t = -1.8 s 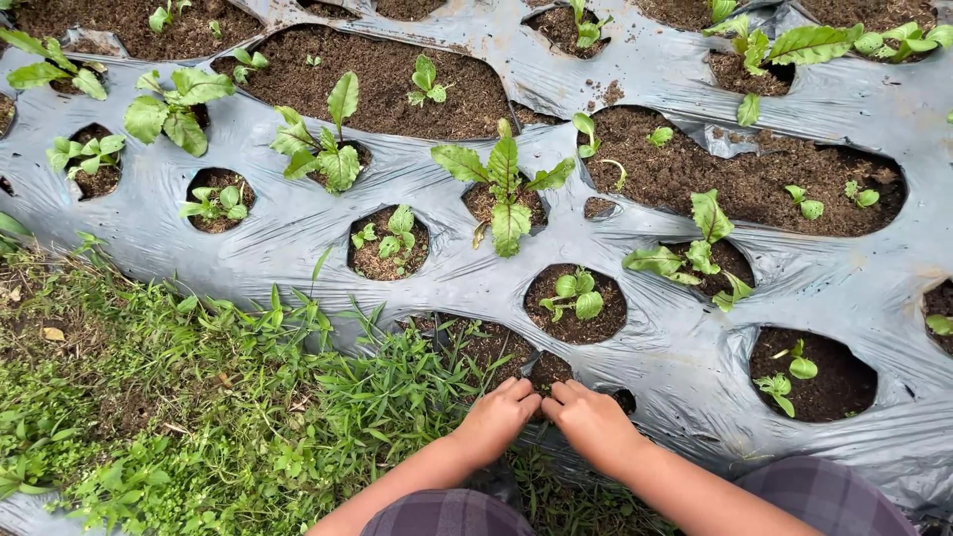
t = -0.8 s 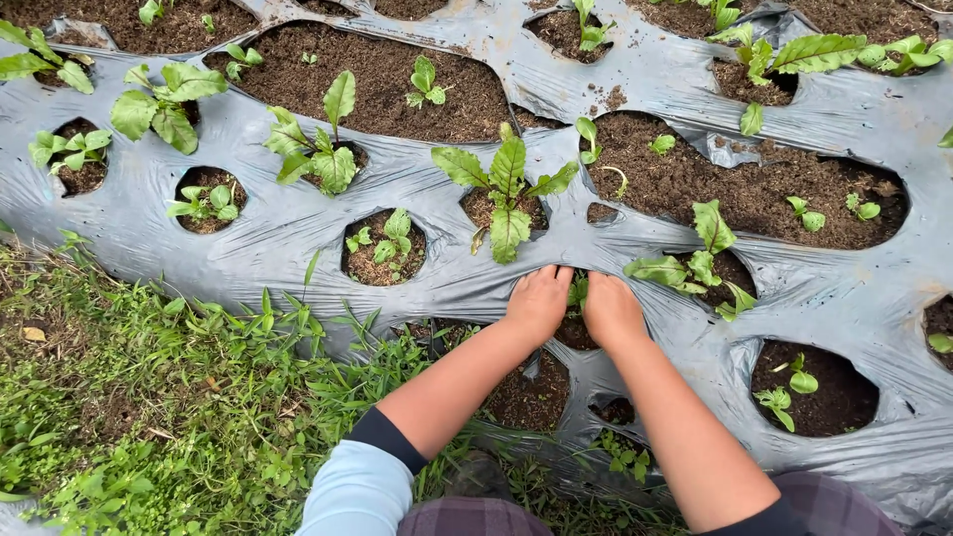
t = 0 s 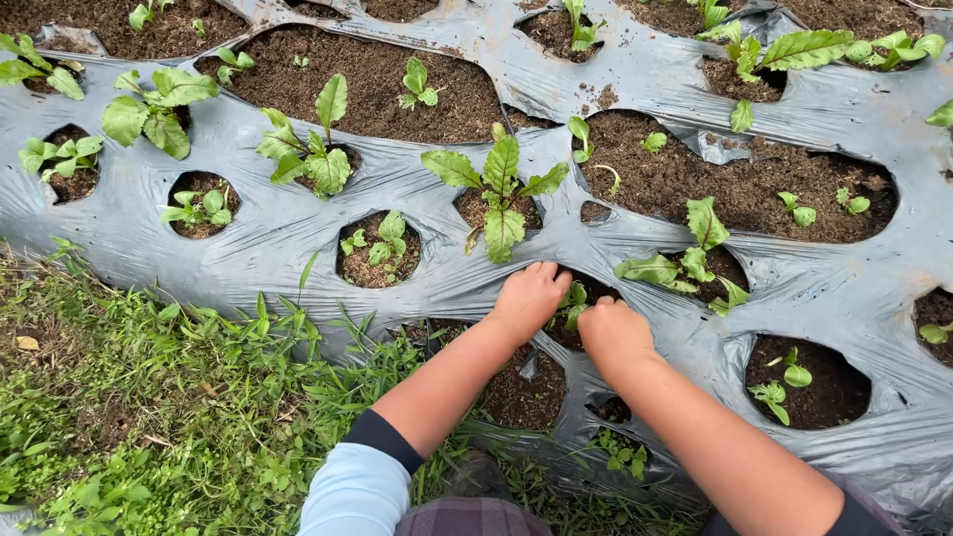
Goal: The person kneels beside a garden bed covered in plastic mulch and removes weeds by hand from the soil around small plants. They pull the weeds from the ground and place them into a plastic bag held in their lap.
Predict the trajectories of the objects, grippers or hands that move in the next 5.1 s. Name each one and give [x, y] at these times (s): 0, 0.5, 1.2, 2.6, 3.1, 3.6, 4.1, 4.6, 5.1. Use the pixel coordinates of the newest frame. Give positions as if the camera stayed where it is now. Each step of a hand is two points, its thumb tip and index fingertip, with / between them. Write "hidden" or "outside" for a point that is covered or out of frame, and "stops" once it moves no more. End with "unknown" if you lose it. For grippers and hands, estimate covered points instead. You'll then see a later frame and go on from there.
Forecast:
left hand: [557, 283]/[558, 283] [530, 299]/[530, 308] [530, 321]/[528, 332] [582, 355]/[583, 360] [569, 346]/[570, 353] [555, 339]/[556, 341] [546, 341]/[549, 342] [576, 447]/[592, 434] [544, 291]/[537, 285]
right hand: [601, 319]/[602, 323] [571, 352]/[570, 327] [594, 328]/[591, 314] [532, 298]/[530, 300] [609, 314]/[609, 317] [593, 331]/[594, 328] [571, 340]/[567, 329] [605, 411]/[593, 407] [559, 282]/[557, 279]

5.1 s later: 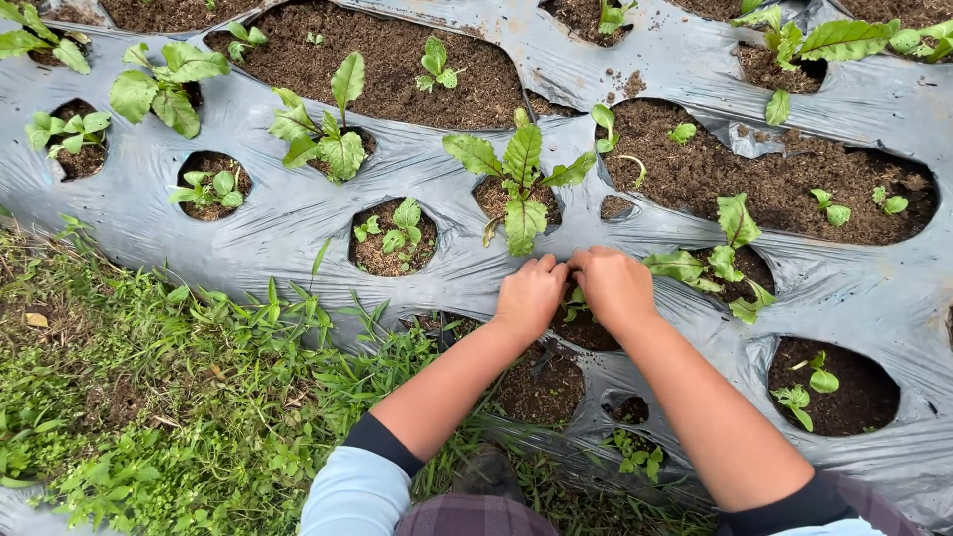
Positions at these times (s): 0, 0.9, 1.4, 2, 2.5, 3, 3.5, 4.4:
small broadleaf weed: [637, 456] [637, 456] [637, 456] [622, 443] [628, 430] [625, 411] hidden hidden
left hand: [564, 284]/[557, 278] [569, 471]/[582, 458] [605, 437]/[603, 431] [619, 419]/[621, 414] [622, 428]/[622, 426] [615, 404]/[619, 402] [633, 419]/[626, 425] [618, 431]/[608, 435]
right hand: [581, 276]/[579, 273] [638, 430]/[623, 418] [630, 404]/[636, 418] [646, 459]/[645, 456] [651, 458]/[648, 453] [634, 441]/[635, 438] [639, 457]/[633, 454] [641, 441]/[644, 448]

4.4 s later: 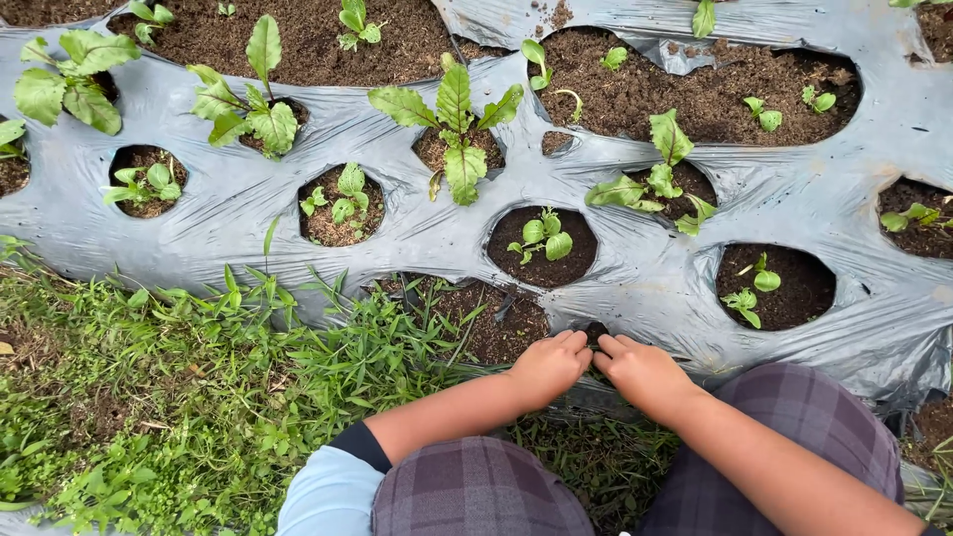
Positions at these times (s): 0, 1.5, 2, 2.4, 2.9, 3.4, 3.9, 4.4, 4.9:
left hand: [585, 355]/[576, 360] [439, 291]/[430, 276] [460, 349]/[460, 347] [373, 296]/[372, 290] [367, 297]/[360, 288] [355, 301]/[354, 293] [374, 335]/[374, 321] [373, 331]/[359, 321] [382, 322]/[363, 315]
right hand: [609, 361]/[612, 367] [490, 298]/[477, 288] [476, 307]/[477, 305] [444, 301]/[446, 299] [419, 291]/[419, 288] [408, 305]/[404, 300] [404, 322]/[401, 317] [398, 323]/[396, 319] [407, 340]/[412, 320]

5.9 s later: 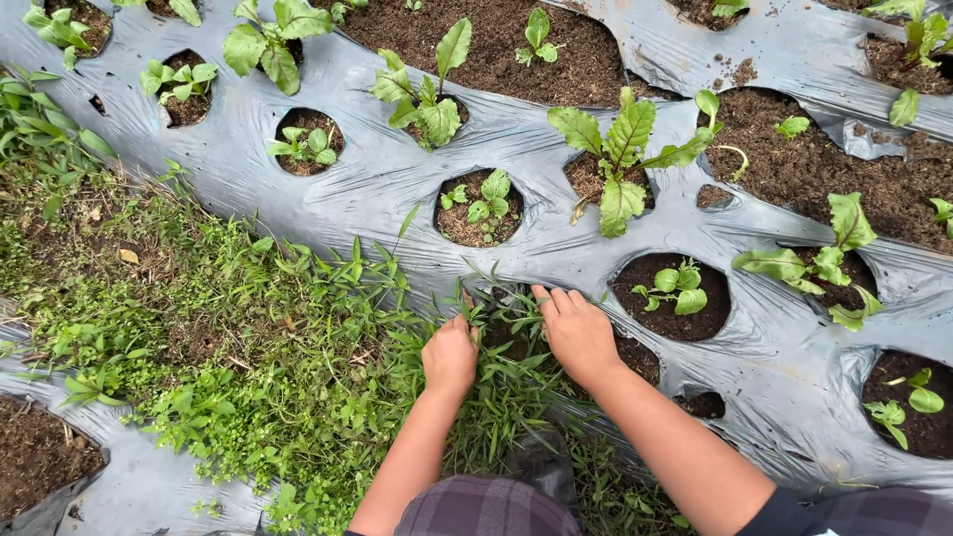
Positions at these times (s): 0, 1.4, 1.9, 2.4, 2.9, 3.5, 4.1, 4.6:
bunch of long grass weeds: [511, 337] [565, 341] [531, 384] [577, 339] [579, 332] [561, 362] [539, 391] [543, 363]
left hand: [474, 331]/[462, 328] [508, 357]/[486, 357] [495, 366]/[484, 370] [488, 339]/[488, 333] [502, 377]/[488, 367] [493, 374]/[484, 370] [477, 362]/[460, 365] [521, 356]/[524, 336]
right hand: [548, 323]/[543, 295] [602, 377]/[591, 384] [572, 400]/[560, 367] [606, 354]/[591, 334] [610, 348]/[609, 339] [596, 355]/[592, 339] [567, 385]/[562, 387] [576, 391]/[566, 390]

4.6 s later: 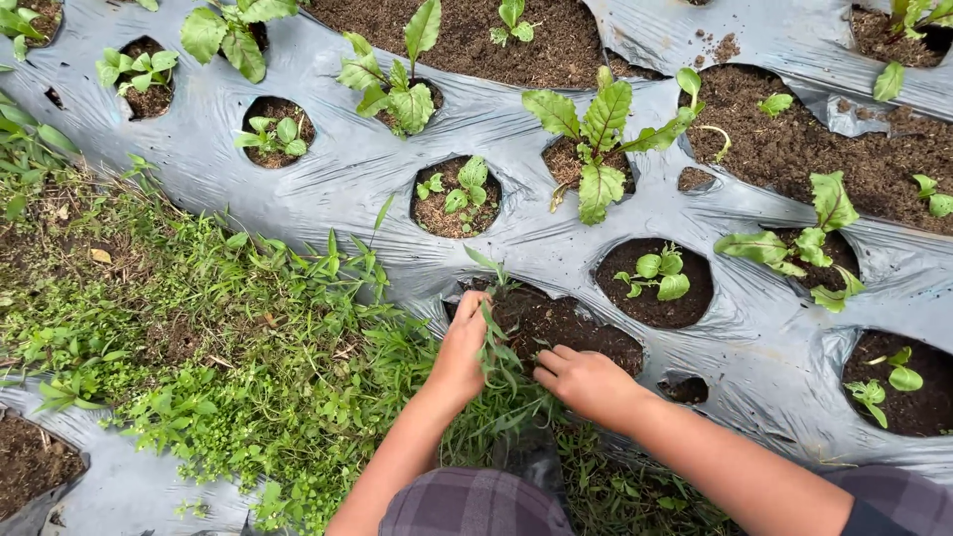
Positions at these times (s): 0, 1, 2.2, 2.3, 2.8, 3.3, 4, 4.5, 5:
bunch of long grass weeds: [502, 357] [529, 364] [560, 349] [551, 374] [584, 375] [633, 479] [574, 413] stops
left hand: [500, 345]/[502, 325] [484, 350]/[499, 311] [528, 383]/[534, 325] [533, 383]/[536, 316] [565, 349]/[576, 331] [572, 514]/[625, 484] [559, 344]/[555, 331] [559, 317]/[559, 311] [560, 152]/[562, 161]
right hand: [558, 378]/[547, 377] [614, 401]/[583, 364] [612, 374]/[602, 358] [609, 391]/[595, 386] [629, 388]/[619, 363] [722, 533]/[675, 502] [602, 380]/[603, 363] [631, 294]/[626, 292] [626, 176]/[626, 171]

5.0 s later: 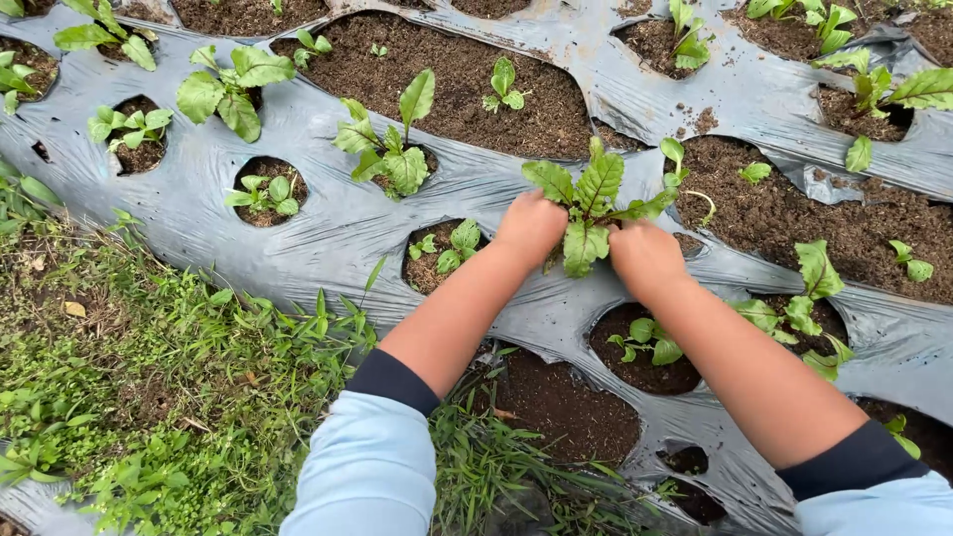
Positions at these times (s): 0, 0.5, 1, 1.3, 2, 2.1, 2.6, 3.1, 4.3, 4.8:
left hand: [555, 219]/[557, 228] [549, 209]/[554, 213] [557, 206]/[551, 214] [542, 216]/[545, 217] [544, 263]/[552, 262] [555, 246]/[561, 242] [562, 217]/[556, 203] [556, 212]/[567, 202] [545, 222]/[543, 232] [555, 208]/[558, 210]
right hand: [620, 244]/[620, 239] [618, 219]/[626, 224] [576, 209]/[587, 199] [600, 219]/[613, 212] [644, 268]/[627, 256] [617, 259]/[603, 246] [573, 210]/[598, 199] [588, 179]/[596, 193] [609, 250]/[605, 242] [611, 216]/[618, 217]

